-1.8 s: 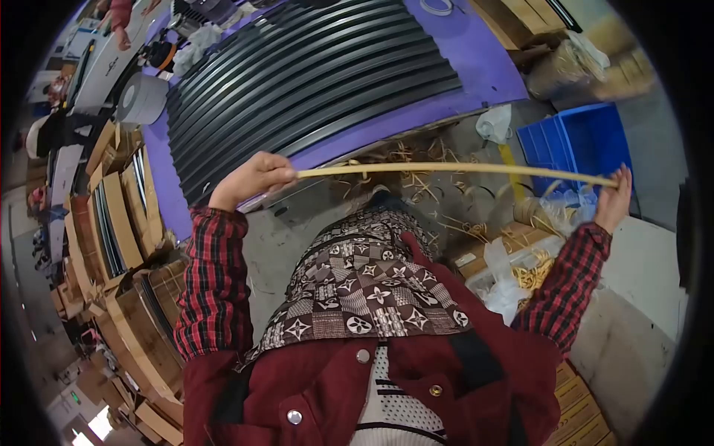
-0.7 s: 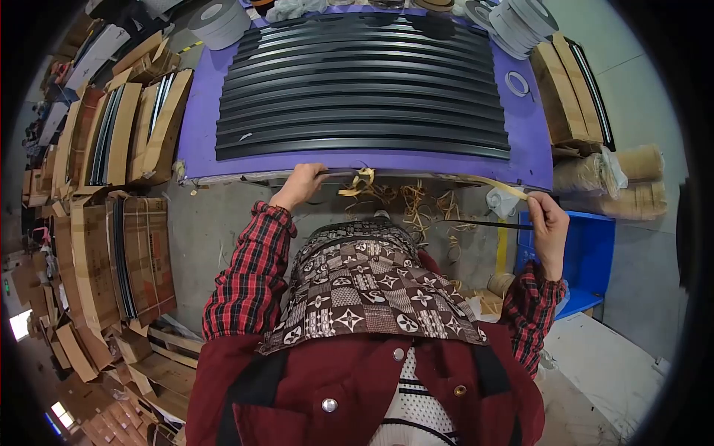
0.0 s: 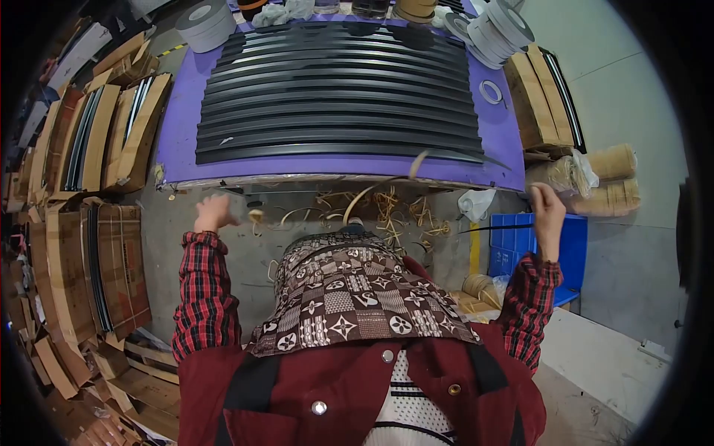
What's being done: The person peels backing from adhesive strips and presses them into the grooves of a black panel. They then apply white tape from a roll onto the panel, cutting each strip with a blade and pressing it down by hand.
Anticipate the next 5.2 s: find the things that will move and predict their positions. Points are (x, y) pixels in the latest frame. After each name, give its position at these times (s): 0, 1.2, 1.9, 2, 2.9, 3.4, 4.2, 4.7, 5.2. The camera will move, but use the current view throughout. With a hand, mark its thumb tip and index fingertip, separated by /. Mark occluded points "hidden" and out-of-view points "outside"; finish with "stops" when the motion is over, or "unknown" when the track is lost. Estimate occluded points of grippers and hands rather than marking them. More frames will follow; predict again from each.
black adhesive foam strip with tan backing: (491, 178) (246, 181) (326, 193) (332, 194) (288, 150) (301, 149) (327, 173) (355, 157) (419, 129)
left hand: (237, 227)/(228, 199) (221, 196)/(221, 202) (266, 201)/(265, 204) (260, 189)/(258, 189) (268, 137)/(270, 152) (288, 143)/(289, 149) (305, 173)/(315, 180) (343, 154)/(355, 159) (337, 158)/(339, 164)
right hand: (532, 187)/(531, 186) (550, 225)/(553, 224) (395, 194)/(396, 187) (391, 209)/(390, 199) (304, 154)/(298, 154) (317, 146)/(308, 142) (351, 158)/(350, 155) (363, 163)/(358, 153) (505, 105)/(502, 103)

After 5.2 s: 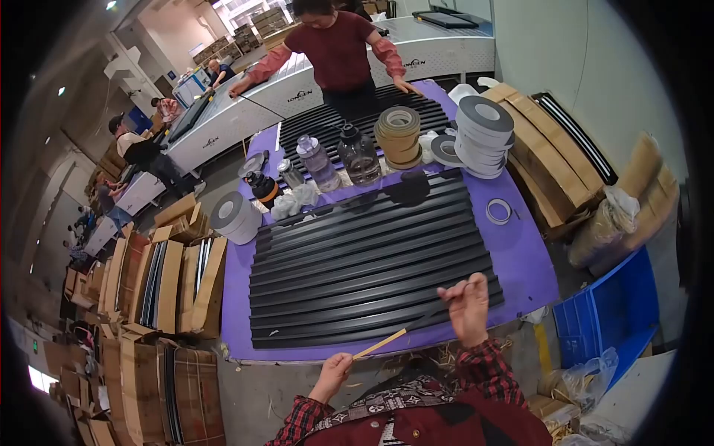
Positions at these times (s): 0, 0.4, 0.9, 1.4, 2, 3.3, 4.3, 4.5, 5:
black adhesive foam strip with tan backing: (402, 332) (392, 332) (465, 333) (503, 270) (260, 238) (283, 239) (348, 223) stops
left hand: (349, 357)/(353, 362) (293, 382)/(296, 387) (335, 392)/(333, 393) (328, 309)/(333, 309) (259, 250)/(256, 252) (257, 250)/(258, 253) (253, 253)/(253, 254) stops
right hand: (472, 286)/(470, 284) (520, 227)/(526, 213) (630, 174)/(628, 171) (589, 41)/(586, 37) (258, 219)/(256, 212) (314, 225)/(310, 224) (378, 210)/(383, 209) stops

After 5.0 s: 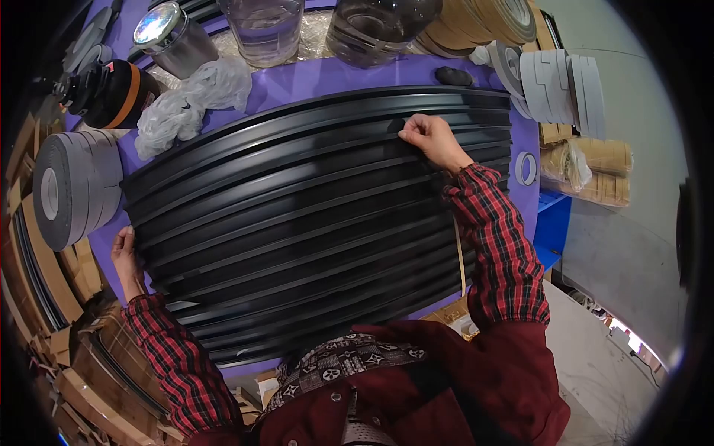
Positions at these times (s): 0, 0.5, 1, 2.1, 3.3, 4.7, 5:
black adhesive foam strip with tan backing: (324, 147) (327, 147) (368, 140) (389, 185) (509, 150) (524, 169) (519, 168)
left hand: (130, 229)/(130, 226) (128, 230)/(129, 227) (129, 228)/(131, 226) (371, 219)/(372, 222) (526, 192)/(521, 177) (508, 125)/(509, 119) (510, 126)/(508, 124)
right hand: (402, 134)/(410, 135) (401, 136)/(408, 135) (420, 149)/(424, 129) (404, 160)/(410, 145) (529, 158)/(523, 153) (513, 130)/(515, 127) (514, 128)/(516, 124)

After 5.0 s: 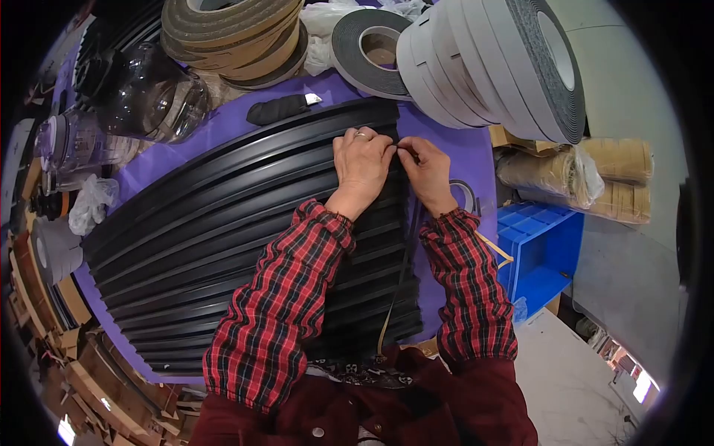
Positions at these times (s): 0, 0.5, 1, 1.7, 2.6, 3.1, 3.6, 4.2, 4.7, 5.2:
black adhesive foam strip with tan backing: (411, 212) (393, 194) (406, 352) (70, 274) (88, 258) (88, 254) (105, 246) (150, 218) (163, 206) (165, 205)
left hand: (392, 148)/(389, 146) (369, 186)/(384, 164) (248, 289)/(247, 280) (139, 303)/(138, 289) (84, 262)/(86, 258) (85, 259)/(88, 258) stops
right hand: (401, 150)/(405, 142) (402, 148)/(395, 132) (626, 387)/(633, 383) unknown

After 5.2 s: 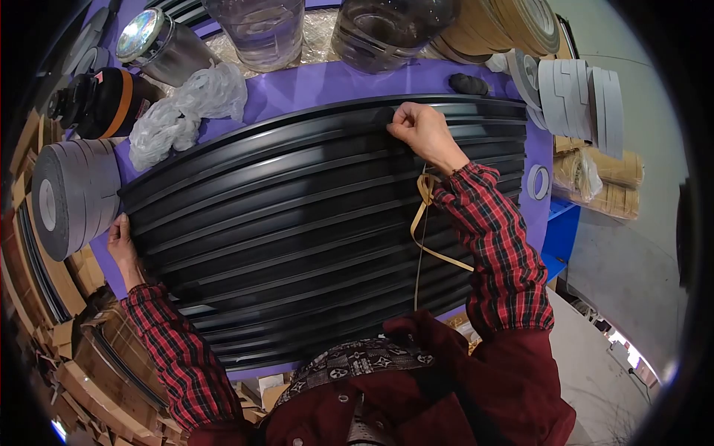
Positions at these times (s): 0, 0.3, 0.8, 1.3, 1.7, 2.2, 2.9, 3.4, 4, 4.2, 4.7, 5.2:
black adhesive foam strip with tan backing: (324, 136) (391, 129) (496, 148) (521, 212) (582, 185) (557, 206) (314, 141) (296, 142) (338, 137) (335, 137) (319, 136) (384, 130)
left hand: (123, 214)/(126, 214) (124, 213)/(128, 214) (271, 167)/(269, 171) (517, 257)/(546, 265) (583, 233)/(569, 193) (568, 208)/(570, 195) (132, 212)/(122, 217) (131, 214)/(129, 215) (128, 212)/(127, 216) (129, 213)/(129, 217) (129, 212)/(129, 216) (119, 225)/(118, 222)
right hand: (395, 129)/(400, 127) (412, 135)/(404, 118) (549, 145)/(547, 140) (558, 145)/(558, 138) (635, 193)/(635, 187) (579, 201)/(588, 178) (512, 124)/(514, 125) (507, 117)/(509, 119) (528, 110)/(527, 110) (577, 133)/(575, 131) (511, 117)/(509, 113) (513, 119)/(513, 120)

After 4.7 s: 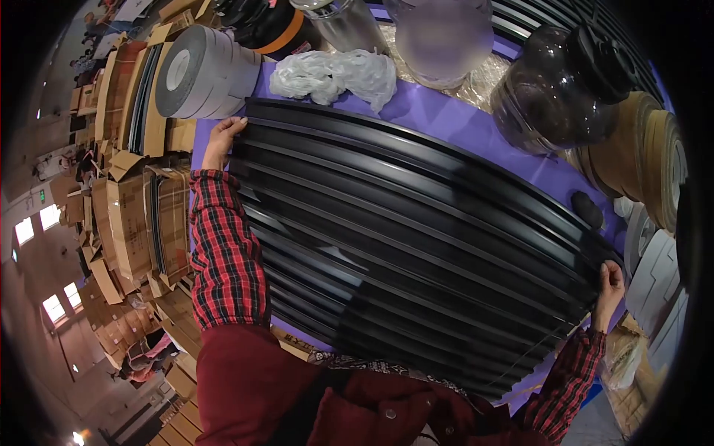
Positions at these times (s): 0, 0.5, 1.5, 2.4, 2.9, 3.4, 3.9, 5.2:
black adhesive foam strip with tan backing: (435, 169) (494, 201) (468, 191) (511, 208) (602, 277) (612, 288) (612, 284) (606, 360)
left hand: (246, 119)/(244, 122) (232, 122)/(234, 119) (233, 121)/(233, 119) (234, 119)/(238, 117) (594, 270)/(599, 264) (602, 273)/(602, 266) (603, 272)/(603, 267) (606, 355)/(605, 350)
right hand: (604, 266)/(605, 262) (604, 270)/(604, 271) (602, 267)/(602, 269) (599, 268)/(602, 270) (600, 276)/(608, 271) (617, 288)/(619, 287) (614, 282)/(615, 284) (628, 353)/(636, 339)

